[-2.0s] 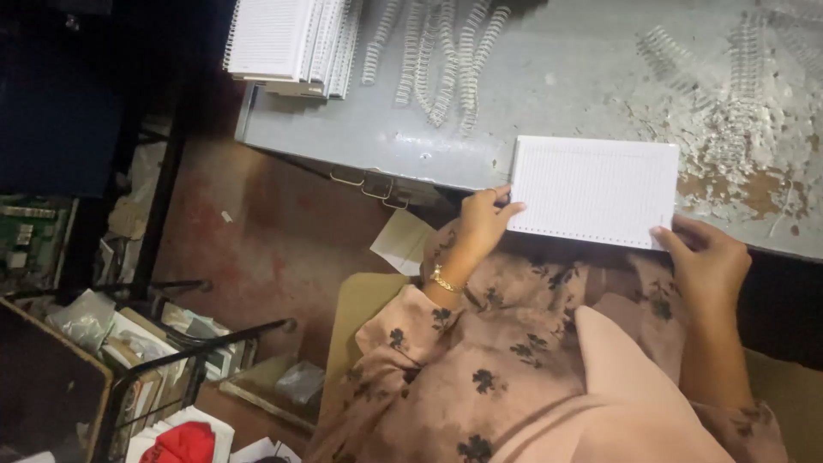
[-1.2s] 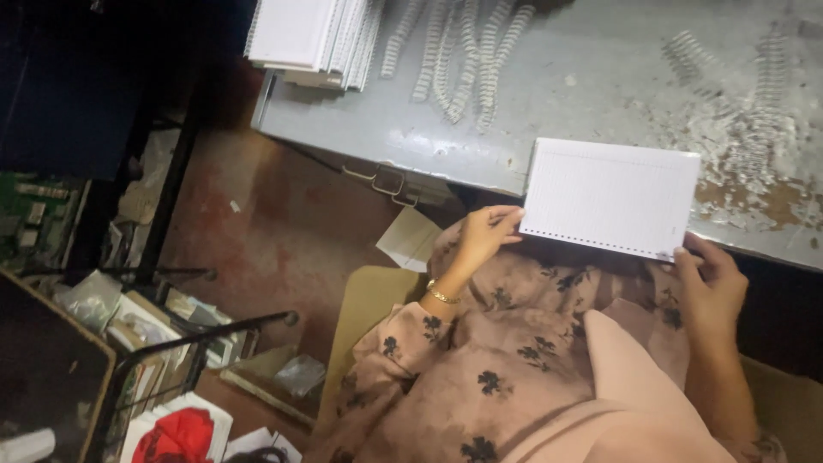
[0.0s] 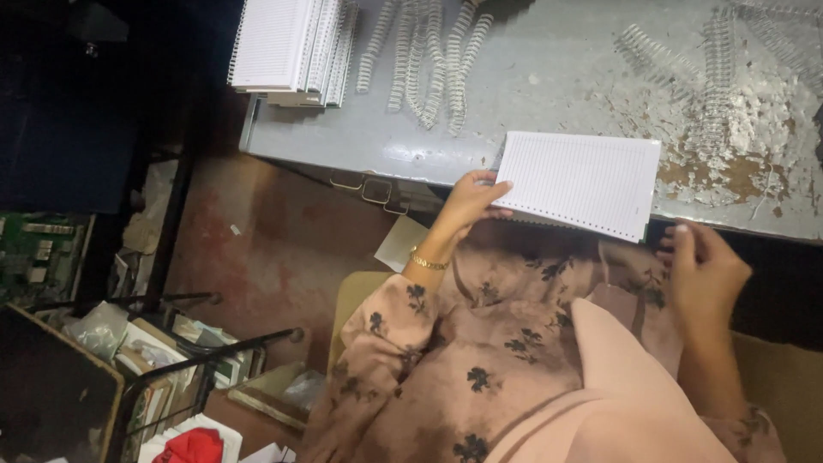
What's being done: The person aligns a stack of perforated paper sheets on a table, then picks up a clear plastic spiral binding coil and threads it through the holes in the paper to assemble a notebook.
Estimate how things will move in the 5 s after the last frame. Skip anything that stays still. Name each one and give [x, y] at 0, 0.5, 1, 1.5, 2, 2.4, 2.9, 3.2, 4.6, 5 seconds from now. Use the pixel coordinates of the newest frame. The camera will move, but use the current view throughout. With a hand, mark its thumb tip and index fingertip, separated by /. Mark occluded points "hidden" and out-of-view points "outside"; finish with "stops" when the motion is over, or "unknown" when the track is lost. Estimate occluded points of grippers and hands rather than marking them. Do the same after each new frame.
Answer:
stack of perforated lined paper: [577, 184] [585, 154] [602, 150] [586, 184] [591, 169] [592, 169] [599, 159] [593, 168] [573, 170] [555, 160]
left hand: [510, 185]/[500, 179] [524, 156]/[520, 137] [509, 169]/[498, 151] [511, 168]/[509, 139] [507, 162]/[508, 145] [508, 169]/[500, 152] [504, 167]/[507, 148] [500, 167]/[506, 159] [498, 183]/[493, 173] [499, 187]/[495, 175]
right hand: [683, 230]/[675, 223] [670, 196]/[629, 220] [651, 177]/[667, 186] [642, 176]/[636, 161] [642, 181]/[647, 140] [655, 212]/[649, 177] [662, 187]/[657, 175] [662, 195]/[652, 185] [642, 216]/[645, 202] unknown

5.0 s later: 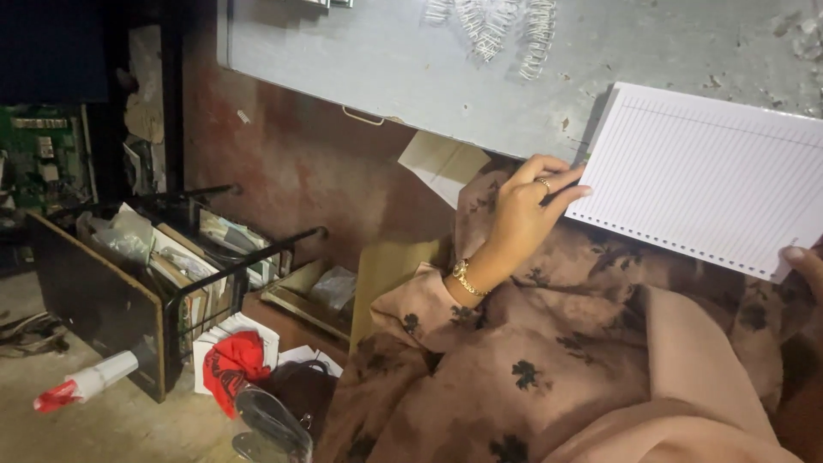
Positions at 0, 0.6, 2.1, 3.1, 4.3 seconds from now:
stack of perforated lined paper: [701, 180] [703, 183] [711, 185] [702, 198] [702, 198]
left hand: [589, 189]/[586, 168] [584, 197]/[582, 169] [594, 202]/[583, 169] [543, 247]/[548, 223] outside

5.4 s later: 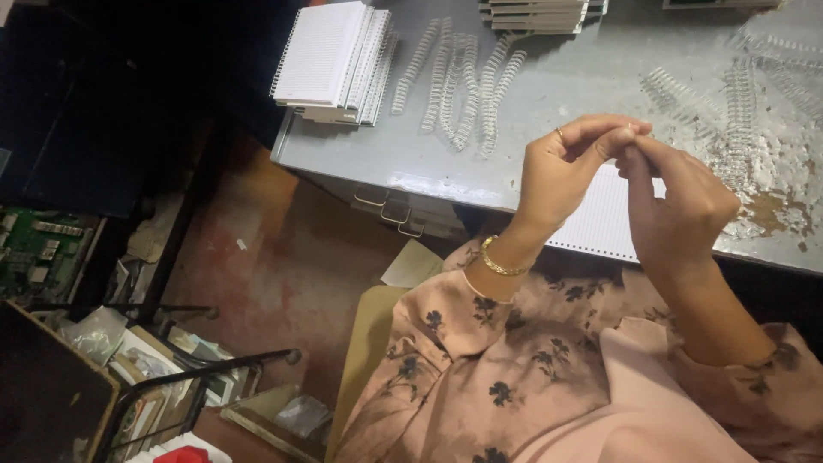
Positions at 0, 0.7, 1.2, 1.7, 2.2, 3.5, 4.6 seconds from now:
small thin wire piece: [630, 139] [628, 148] [634, 155] [630, 161] [622, 163] [621, 170] [616, 188]
left hand: [628, 134]/[639, 131] [623, 145]/[635, 147] [628, 156]/[640, 153] [624, 160]/[626, 165] [621, 160]/[621, 165] [615, 168]/[626, 164] [606, 182]/[614, 182]
right hand: [626, 138]/[632, 137] [625, 151]/[619, 157] [633, 154]/[630, 169] [624, 160]/[620, 179] [615, 162]/[612, 185] [619, 172]/[612, 175] [613, 193]/[609, 195]

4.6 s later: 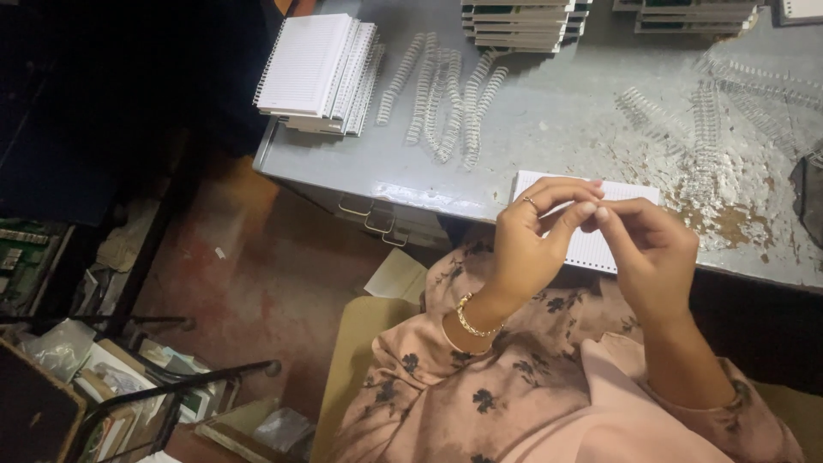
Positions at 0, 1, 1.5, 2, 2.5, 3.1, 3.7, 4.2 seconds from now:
small thin wire piece: [598, 207] [604, 223] [603, 228] [610, 218] [604, 220] [602, 220] [606, 211] [602, 222]
left hand: [589, 202]/[597, 202] [602, 216]/[608, 222] [601, 221]/[609, 224] [604, 207]/[611, 209] [597, 213]/[604, 213] [597, 213]/[604, 216] [600, 211]/[605, 210] [599, 212]/[596, 206]
right hand: [595, 211]/[591, 213] [602, 226]/[597, 239] [601, 233]/[602, 241] [606, 227]/[609, 223] [600, 227]/[599, 232] [602, 224]/[607, 223] [610, 208]/[613, 215] [600, 215]/[608, 221]

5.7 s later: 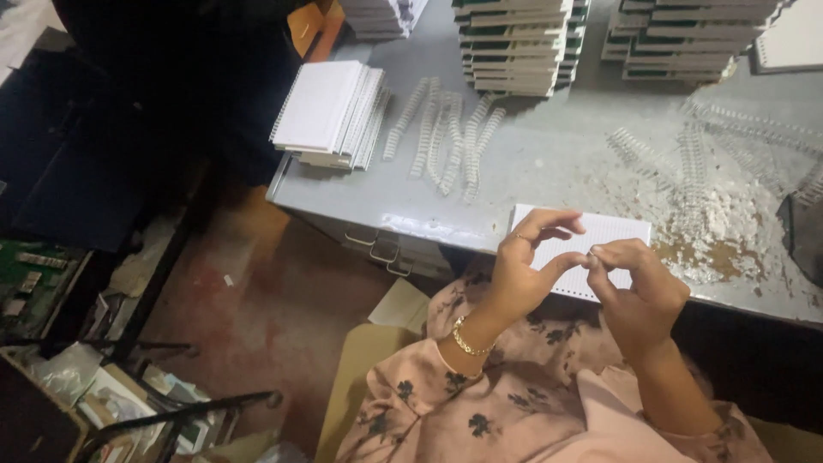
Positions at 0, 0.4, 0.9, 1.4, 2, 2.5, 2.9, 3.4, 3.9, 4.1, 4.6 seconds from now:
small thin wire piece: [589, 260] [598, 261] [702, 301] [712, 303] [713, 305] [708, 308] [707, 307] [723, 304] [713, 305] [708, 308] [703, 306]
left hand: [588, 253]/[579, 216] [597, 256]/[599, 241] [664, 319]/[703, 293] [678, 306]/[717, 290] [689, 309]/[719, 296] [683, 318]/[712, 298] [701, 320]/[709, 301] [677, 309]/[728, 293] [682, 309]/[719, 295] [684, 318]/[715, 295] [674, 331]/[707, 294]
right hand: [593, 250]/[601, 257] [602, 266]/[609, 265] [700, 306]/[701, 315] [708, 313]/[702, 311] [712, 302]/[707, 308] [707, 305]/[705, 314] [708, 303]/[706, 316] [721, 309]/[720, 312] [711, 305]/[709, 316] [711, 308]/[707, 314] [705, 308]/[701, 318]

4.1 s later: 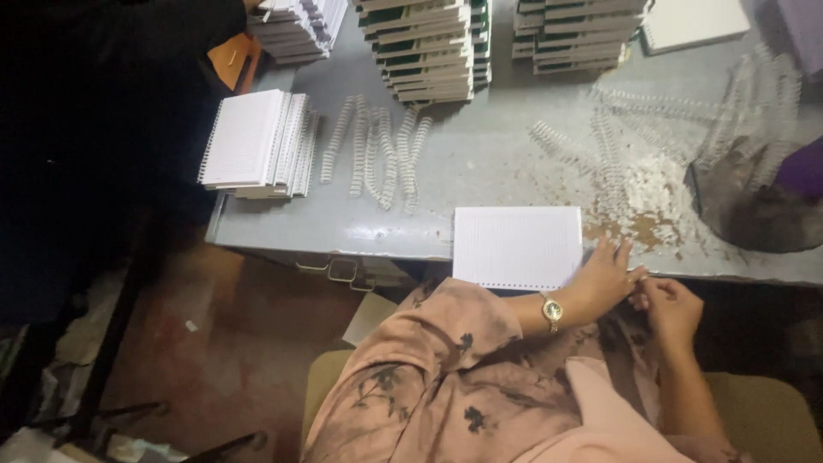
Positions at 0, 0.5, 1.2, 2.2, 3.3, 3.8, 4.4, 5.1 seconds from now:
small thin wire piece: [642, 278] [637, 276] [640, 278] [646, 262] [496, 200] [487, 203] [496, 220] [503, 221]
left hand: [622, 291]/[644, 265] [616, 304]/[638, 265] [635, 291]/[644, 272] [601, 256]/[628, 231] [482, 183]/[484, 176] [476, 193]/[478, 192] [482, 205]/[490, 210] [495, 209]/[503, 210]
right hand: [645, 277]/[642, 283] [640, 278]/[638, 287] [638, 284]/[637, 282] [650, 261]/[645, 268] [496, 212]/[488, 199] [490, 214]/[495, 205] [499, 220]/[490, 215] [504, 229]/[501, 231]

